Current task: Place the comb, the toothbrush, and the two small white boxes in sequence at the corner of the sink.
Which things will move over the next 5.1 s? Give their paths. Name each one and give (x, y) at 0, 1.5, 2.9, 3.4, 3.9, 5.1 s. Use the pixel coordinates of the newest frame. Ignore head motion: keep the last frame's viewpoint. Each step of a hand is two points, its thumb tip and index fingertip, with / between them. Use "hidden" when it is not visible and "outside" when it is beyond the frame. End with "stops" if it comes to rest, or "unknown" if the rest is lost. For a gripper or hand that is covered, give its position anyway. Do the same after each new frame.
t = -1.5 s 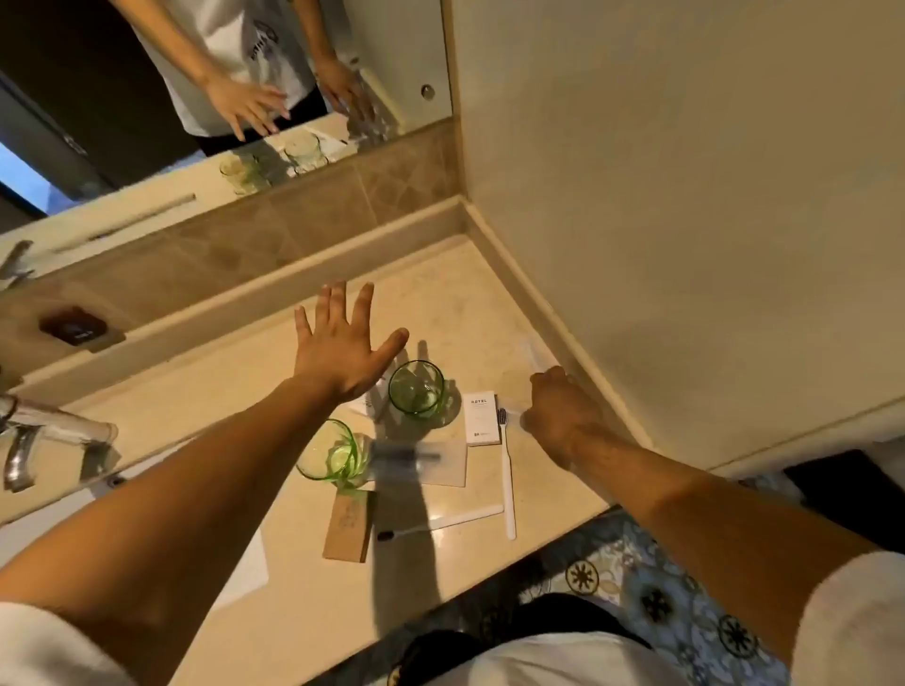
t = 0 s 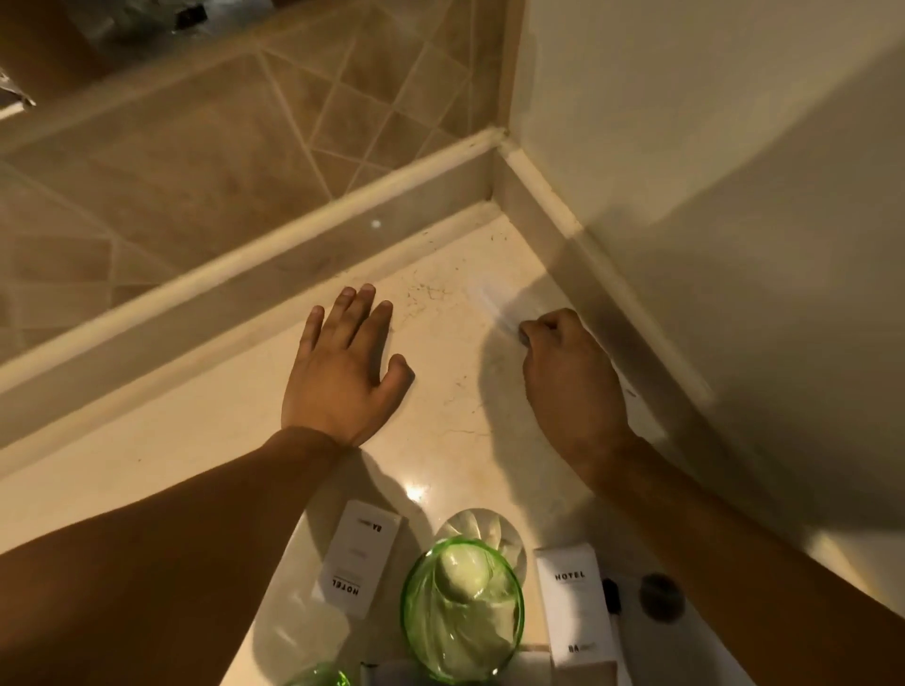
clear toiletry packet with round dark label: (520, 330) (519, 266) stops
clear toiletry packet with round dark label: (660, 597) (664, 597) (486, 295) (453, 315) (461, 298) (468, 296)
right hand: (547, 362)/(536, 338) (661, 648)/(657, 578) (490, 306)/(478, 278) (450, 344)/(459, 309) (460, 321)/(470, 294) (461, 324)/(459, 286)

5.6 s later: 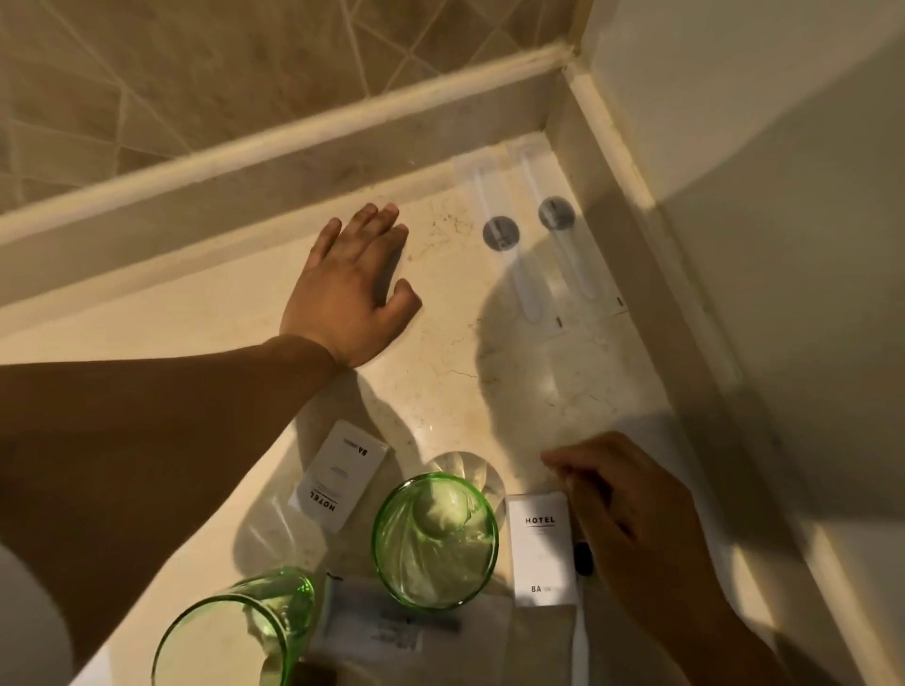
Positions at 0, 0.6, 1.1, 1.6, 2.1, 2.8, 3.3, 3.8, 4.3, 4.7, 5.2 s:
small white hotel box: (542, 549) (542, 549) (534, 533) (491, 260) (419, 200) stops
small white hotel box: (339, 475) (339, 475) (339, 475) (339, 475) (339, 475) (339, 475) (336, 479) (324, 421) (333, 250) (350, 243) (352, 221)
left hand: (404, 280)/(398, 225) (404, 279)/(398, 224) (402, 277)/(397, 223) (405, 278)/(398, 222) (398, 273)/(369, 214) (398, 273)/(370, 217) (351, 285)/(347, 256) (226, 309)/(214, 276) stops
right hand: (575, 481)/(546, 473) (512, 607)/(547, 525) (503, 576)/(538, 492) (443, 269)/(489, 230) (385, 207)/(422, 184) (396, 237)/(413, 229) (348, 452)/(319, 425) (336, 430)/(314, 376) (322, 266)/(357, 232) (330, 260)/(379, 228) (328, 229)/(384, 202)

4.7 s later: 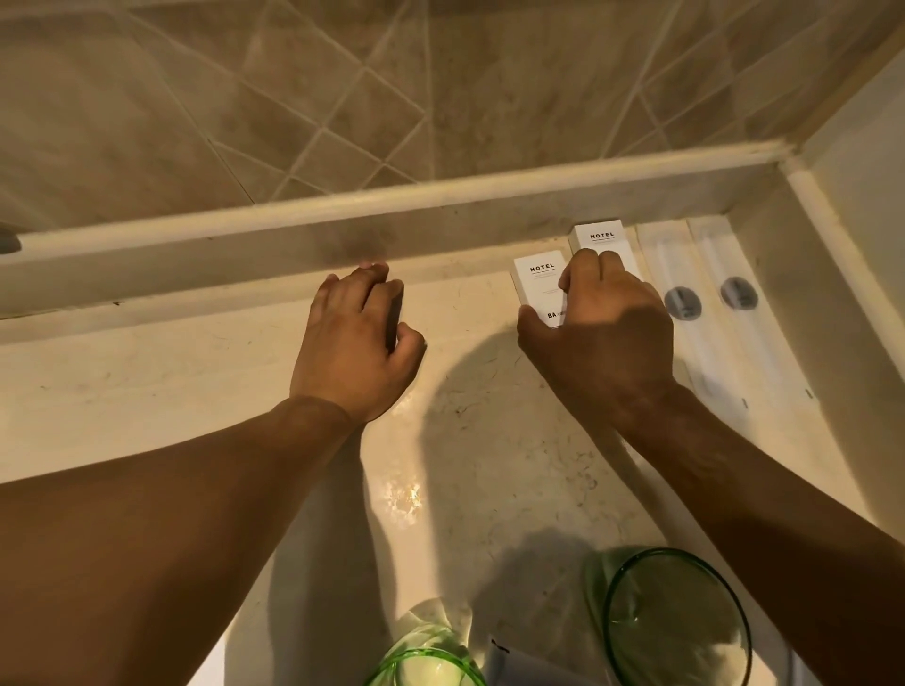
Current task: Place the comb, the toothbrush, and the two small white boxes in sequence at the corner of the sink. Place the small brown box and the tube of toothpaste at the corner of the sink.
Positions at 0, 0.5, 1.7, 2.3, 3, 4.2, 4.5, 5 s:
small white hotel box: (544, 287) (544, 267) stops
left hand: (399, 325)/(391, 288) (399, 326)/(392, 290) (400, 326)/(393, 291) (401, 326)/(393, 289) (406, 329)/(393, 289) (432, 383)/(407, 336) (409, 464)/(393, 402) (351, 501)/(336, 432)
right hand: (527, 300)/(574, 279) (524, 271)/(578, 255) (535, 305)/(560, 249) (536, 300)/(563, 245) (686, 429)/(703, 387) outside outside outside

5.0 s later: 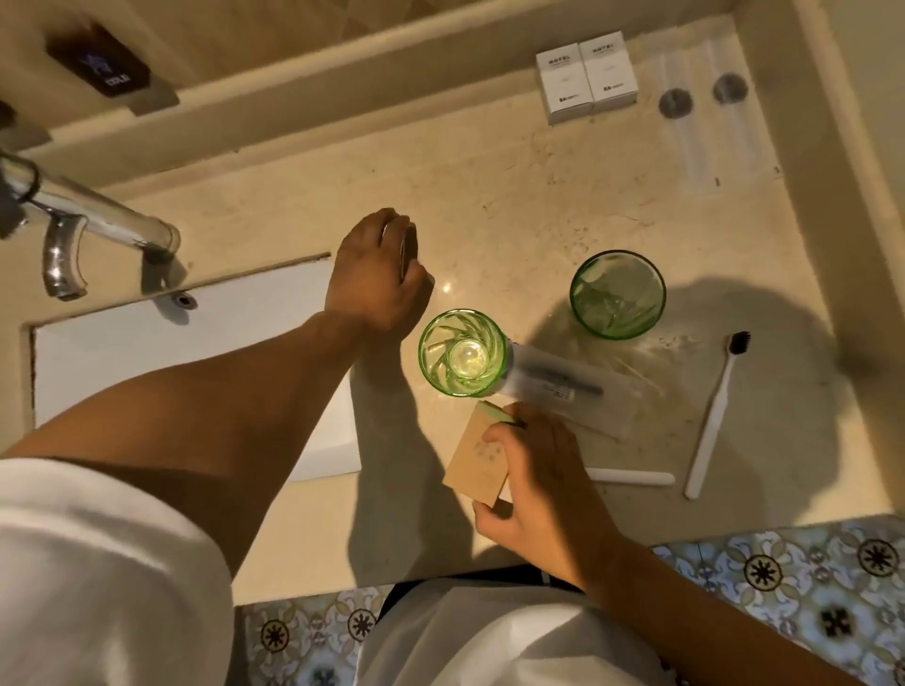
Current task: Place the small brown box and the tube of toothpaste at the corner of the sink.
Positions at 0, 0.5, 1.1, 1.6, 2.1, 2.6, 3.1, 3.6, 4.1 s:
small brown box: (482, 453) (660, 223) (604, 64) (584, 52) stops
left hand: (411, 262)/(397, 225) (499, 177)/(480, 147) (490, 166)/(473, 128) stops
right hand: (480, 504)/(493, 438) (624, 272)/(695, 180) (571, 80)/(629, 37) (548, 61)/(607, 32) (543, 65)/(615, 25) (539, 70)/(611, 26) (542, 71)/(609, 29) (571, 86)/(630, 41) (671, 267)/(678, 248)

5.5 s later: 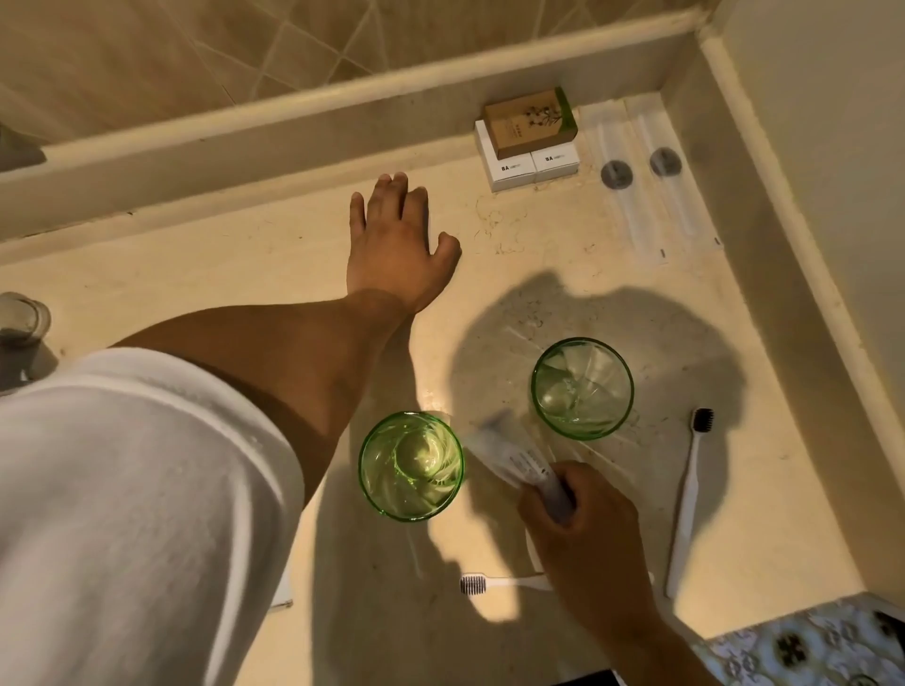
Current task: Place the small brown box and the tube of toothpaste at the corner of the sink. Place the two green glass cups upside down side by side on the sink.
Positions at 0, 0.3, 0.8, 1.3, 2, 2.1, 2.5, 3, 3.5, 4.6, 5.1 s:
toothpaste in translucent wrapper: (529, 474) (491, 408) (457, 218) (445, 175) (435, 186) (438, 190) stops
green glass cup: (412, 464) (412, 464) (412, 464) (412, 464) (412, 464) (412, 464) (412, 464) (412, 464) (412, 464) (379, 194) (353, 145)
left hand: (442, 235)/(418, 197) (418, 241)/(405, 213) (333, 255)/(305, 229) (335, 260)/(303, 227) (331, 259)/(301, 228) stops
right hand: (529, 486)/(546, 506) (485, 432)/(504, 462) (449, 224)/(478, 244) (440, 169)/(461, 185) (424, 187)/(429, 167) (428, 194)/(430, 174) (436, 191)/(439, 163) (412, 232)/(405, 221) (470, 480)/(349, 411) (361, 244)/(362, 134) (341, 191)/(341, 91)

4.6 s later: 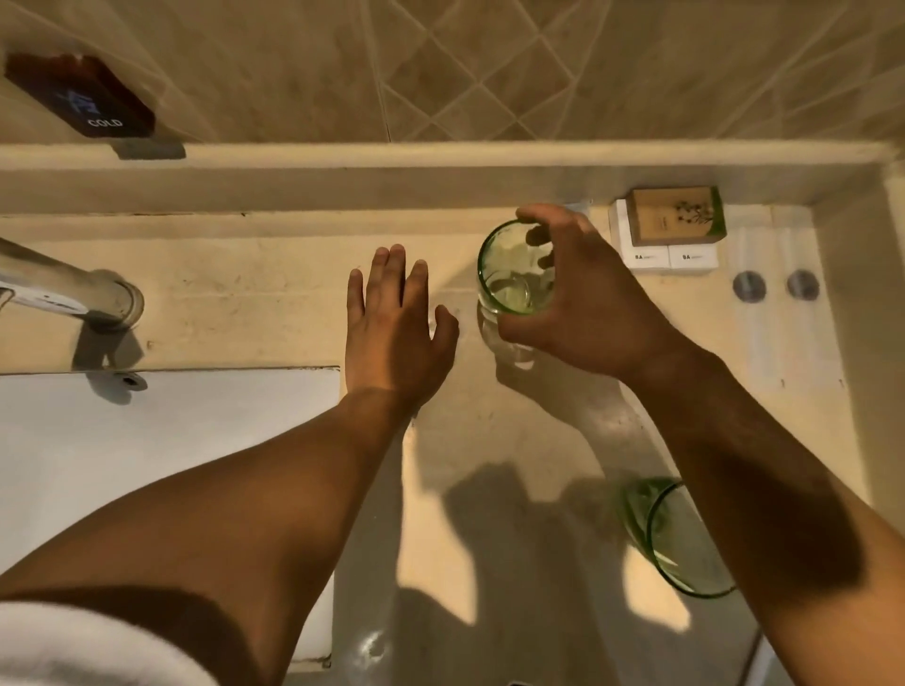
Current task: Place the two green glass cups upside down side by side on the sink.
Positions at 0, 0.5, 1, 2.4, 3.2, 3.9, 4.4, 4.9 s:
green glass cup: (519, 270) (500, 209) (498, 206) (505, 209) stops
green glass cup: (684, 535) (684, 535) (684, 535) (684, 536) (450, 371) (358, 212) stops
left hand: (436, 306)/(413, 262) (436, 305)/(411, 264) (436, 306)/(411, 263) (435, 308)/(412, 266) (286, 275)/(270, 252) (276, 277)/(266, 241) stops
right hand: (492, 322)/(520, 208) (478, 256)/(504, 152) (472, 253)/(507, 149) (633, 589)/(692, 468) (409, 414)/(465, 289) (330, 245)/(383, 153) (329, 238)/(386, 156) (331, 238)/(393, 163)

